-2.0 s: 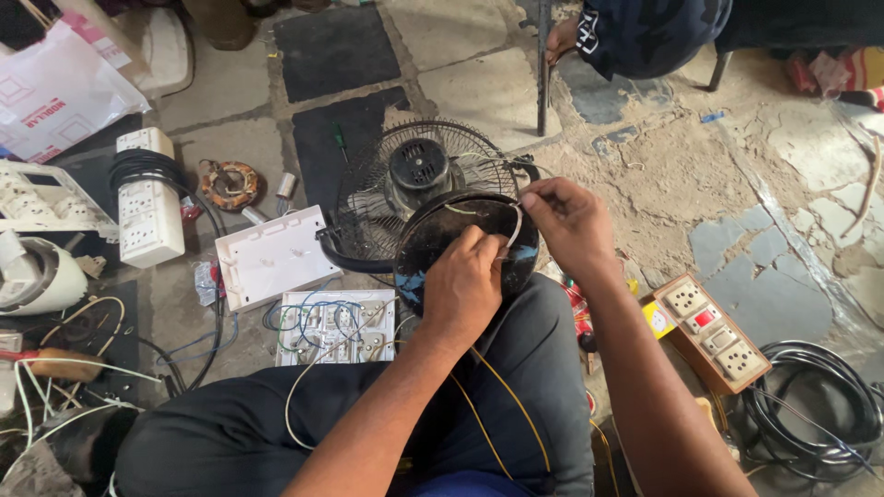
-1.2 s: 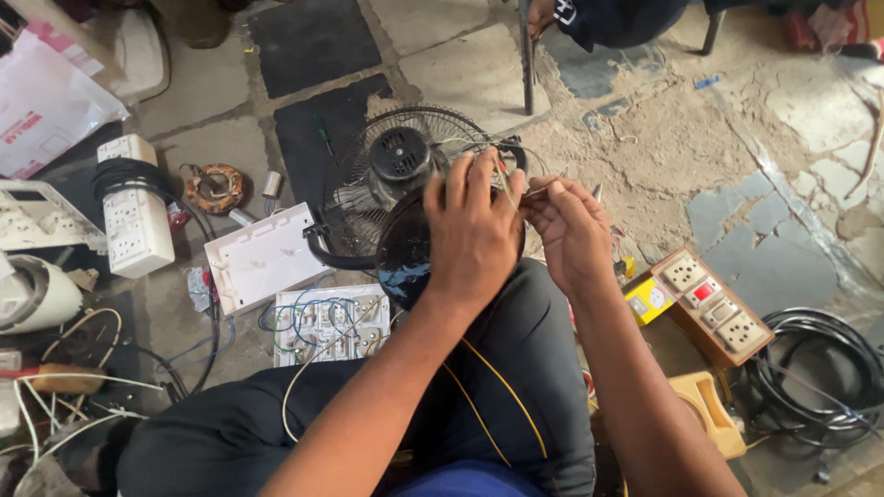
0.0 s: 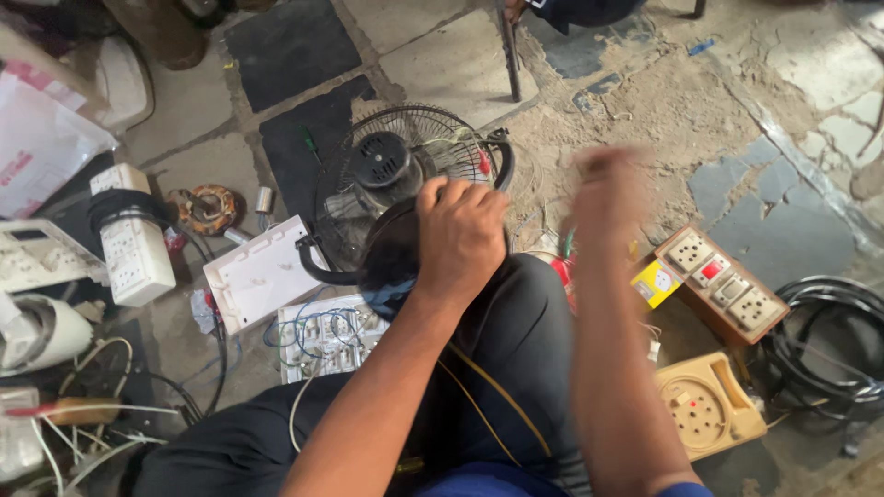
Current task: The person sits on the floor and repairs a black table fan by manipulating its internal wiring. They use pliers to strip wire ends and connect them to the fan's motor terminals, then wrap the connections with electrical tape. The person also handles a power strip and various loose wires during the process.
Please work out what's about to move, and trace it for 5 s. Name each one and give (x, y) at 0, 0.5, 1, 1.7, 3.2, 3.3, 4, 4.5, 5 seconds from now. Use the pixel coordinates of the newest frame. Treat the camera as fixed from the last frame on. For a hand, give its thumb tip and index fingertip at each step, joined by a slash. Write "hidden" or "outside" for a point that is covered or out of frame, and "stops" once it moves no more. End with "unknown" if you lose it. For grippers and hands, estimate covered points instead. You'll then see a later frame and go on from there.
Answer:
green-handled long-nose pliers: (582, 193) (582, 193) (582, 193) (582, 193) (582, 193) (582, 193) (582, 196) (629, 208) (622, 239)
thin pale green wire: (532, 228) (523, 182) (510, 209) (519, 194) (543, 238) (538, 241) (517, 280) (521, 266) (507, 248)
left hand: (496, 207)/(501, 205) (497, 217)/(500, 210) (497, 210)/(497, 212) (495, 223)/(508, 206) (502, 220)/(504, 205) (496, 232)/(499, 215) (459, 277)/(463, 272) stops
right hand: (625, 138)/(608, 142) (570, 268)/(577, 250) (535, 209)/(537, 203) (562, 193)/(585, 180) (640, 123)/(627, 122) (752, 103)/(733, 104) (571, 214)/(597, 212) (609, 225)/(639, 217) (630, 253)/(643, 218)

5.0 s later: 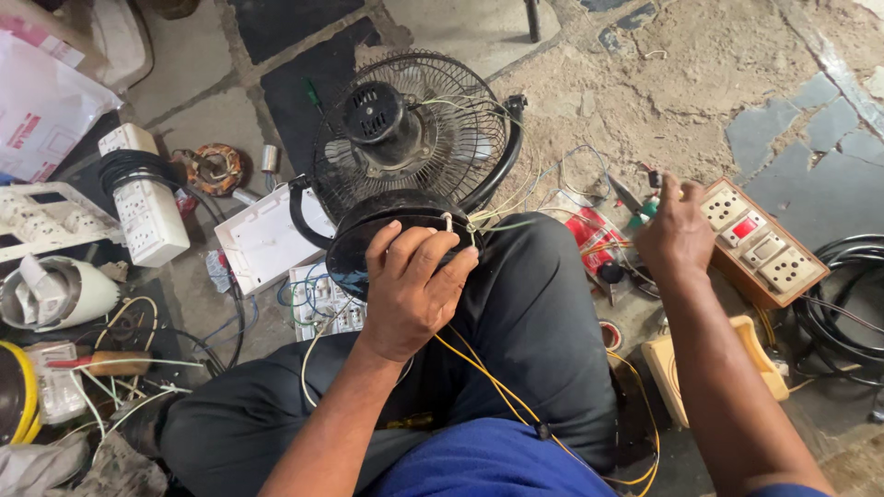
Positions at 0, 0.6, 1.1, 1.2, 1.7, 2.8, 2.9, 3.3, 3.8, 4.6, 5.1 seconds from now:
black table fan: (402, 174) (393, 186) (382, 192) (382, 192) (369, 187) (370, 191) (370, 191) (370, 191) (370, 191) (384, 183) (372, 187)
green-handled long-nose pliers: (642, 213) (684, 209) (579, 280) (572, 279) (517, 259) (499, 234) (503, 232) (522, 246) (624, 201) (494, 210) (534, 212)
thin pale green wire: (514, 226) (537, 196) (493, 218) (492, 221) (491, 208) hidden hidden hidden hidden (475, 236) (472, 231)
left hand: (464, 260)/(472, 254) (475, 252)/(467, 220) (480, 226)/(475, 208) (478, 225)/(474, 210) (486, 244)/(496, 221) (480, 221)/(482, 217) (480, 222)/(483, 220) (487, 232)/(481, 236) (480, 235)/(487, 234) (475, 245)/(466, 234) (466, 236)/(459, 228)
right hand: (652, 221)/(668, 182) (680, 260)/(674, 223) (605, 327)/(581, 301) (598, 330)/(565, 294) (549, 305)/(527, 286) (549, 279)/(531, 235) (548, 274)/(537, 236) (555, 294)/(541, 285) (611, 266)/(618, 229) (475, 251)/(488, 232) (550, 252)/(531, 222)

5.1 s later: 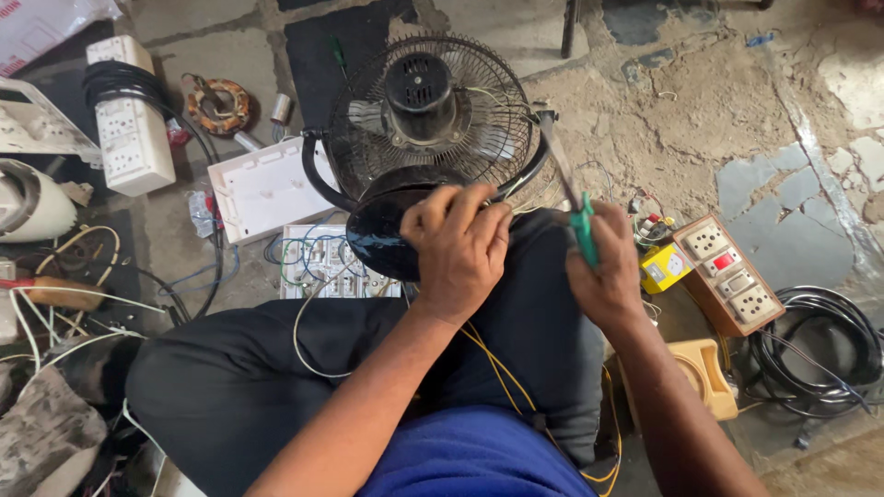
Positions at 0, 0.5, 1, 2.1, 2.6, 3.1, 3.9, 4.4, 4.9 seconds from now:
green-handled long-nose pliers: (576, 207) (533, 221) (544, 233) (538, 335) (551, 338) stops
short white wire: hidden hidden hidden (472, 233) (480, 241) (504, 223) (507, 217) (487, 221) (489, 226)
thin pale green wire: (522, 210) hidden hidden hidden hidden (525, 201) (516, 203) (512, 204) (507, 221)
left hand: (508, 216)/(504, 206) (506, 219)/(499, 219) (504, 220)/(501, 215) (440, 236)/(444, 237) (475, 253)/(472, 243) (496, 242)/(490, 240) (504, 254)/(502, 243) (472, 229)/(473, 228) (476, 234)/(475, 234)
right hand: (574, 250)/(564, 217) (560, 263)/(544, 225) (567, 281)/(553, 271) (544, 367)/(542, 340) (491, 244)/(488, 229) (516, 239)/(517, 232) (531, 238)/(536, 253) (517, 224)/(522, 203) (516, 231)/(522, 234)

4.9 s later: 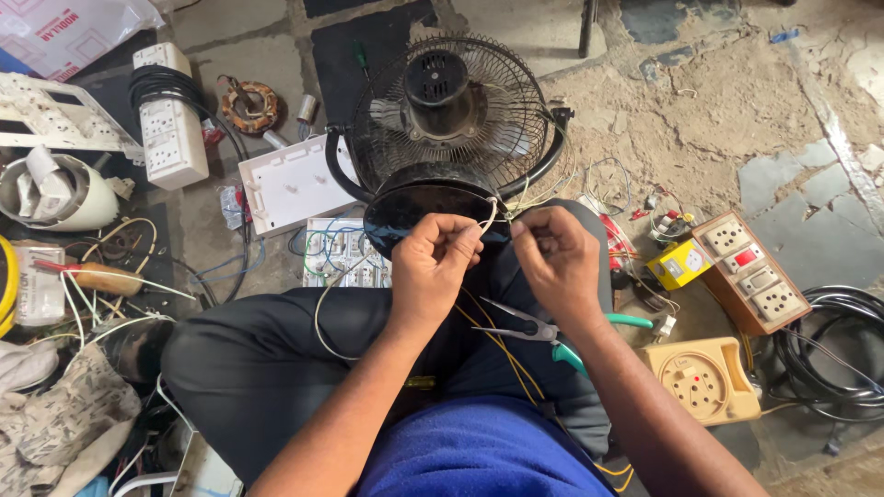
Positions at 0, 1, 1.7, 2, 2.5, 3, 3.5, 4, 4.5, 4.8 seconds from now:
thin pale green wire: (508, 217) (499, 226) (504, 227) (502, 230) (505, 231) (504, 230) (506, 229) (502, 234) stops
left hand: (477, 228)/(476, 229) (485, 248)/(494, 235) (482, 249)/(496, 236) (481, 254)/(496, 236) (478, 255)/(495, 238) (476, 255)/(493, 237) (476, 257)/(493, 239) (475, 259)/(491, 242) (479, 255)/(486, 242) (477, 251)/(481, 243)
right hand: (517, 226)/(522, 228) (515, 238)/(512, 234) (509, 248)/(506, 238) (509, 245)/(511, 241) (507, 247)/(512, 239) (511, 240)/(510, 242) (511, 237)/(507, 248) (513, 247)/(510, 252) (511, 233)/(509, 252) (507, 248)/(512, 241)

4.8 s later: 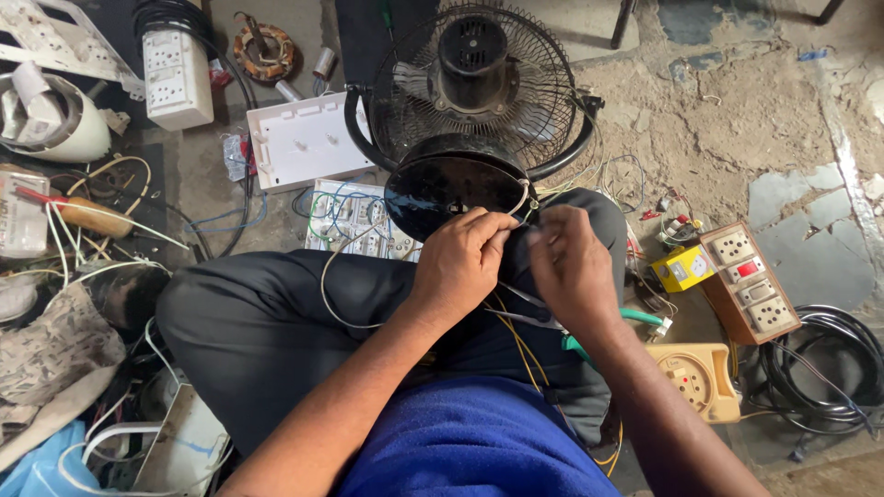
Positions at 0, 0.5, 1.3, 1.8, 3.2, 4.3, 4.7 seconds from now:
left hand: (506, 232)/(511, 224) (506, 234)/(515, 226) (509, 236)/(516, 227) (500, 235)/(497, 221) (515, 224)/(512, 195) (519, 243)/(532, 203) (524, 246)/(536, 208)
right hand: (535, 232)/(541, 226) (531, 216)/(532, 232) (535, 212)/(526, 225) (534, 219)/(528, 227) (532, 253)/(534, 245) (543, 244)/(553, 220) (548, 234)/(539, 245)

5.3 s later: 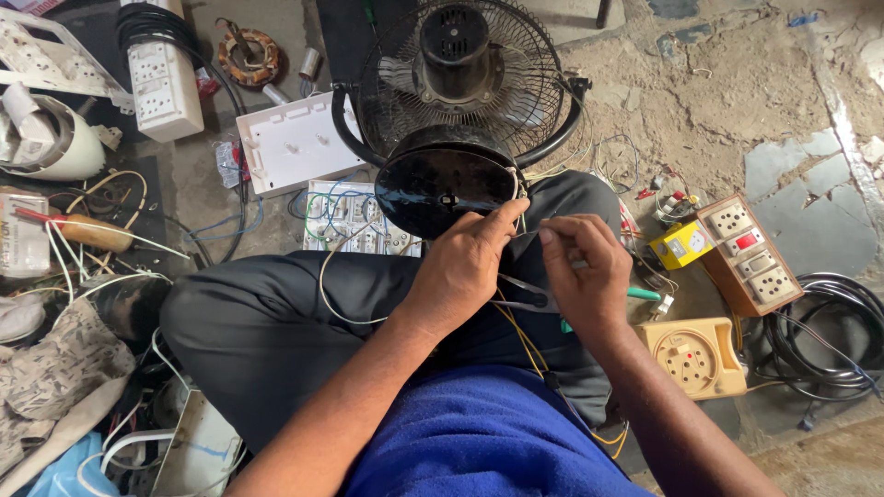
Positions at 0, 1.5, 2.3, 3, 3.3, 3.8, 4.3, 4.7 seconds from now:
right hand: (545, 231)/(548, 225) (530, 240)/(544, 243) (534, 240)/(532, 245) (540, 230)/(536, 242) (528, 248)/(542, 229) (530, 246)/(536, 236) (530, 244)/(539, 229) (528, 240)/(527, 245)

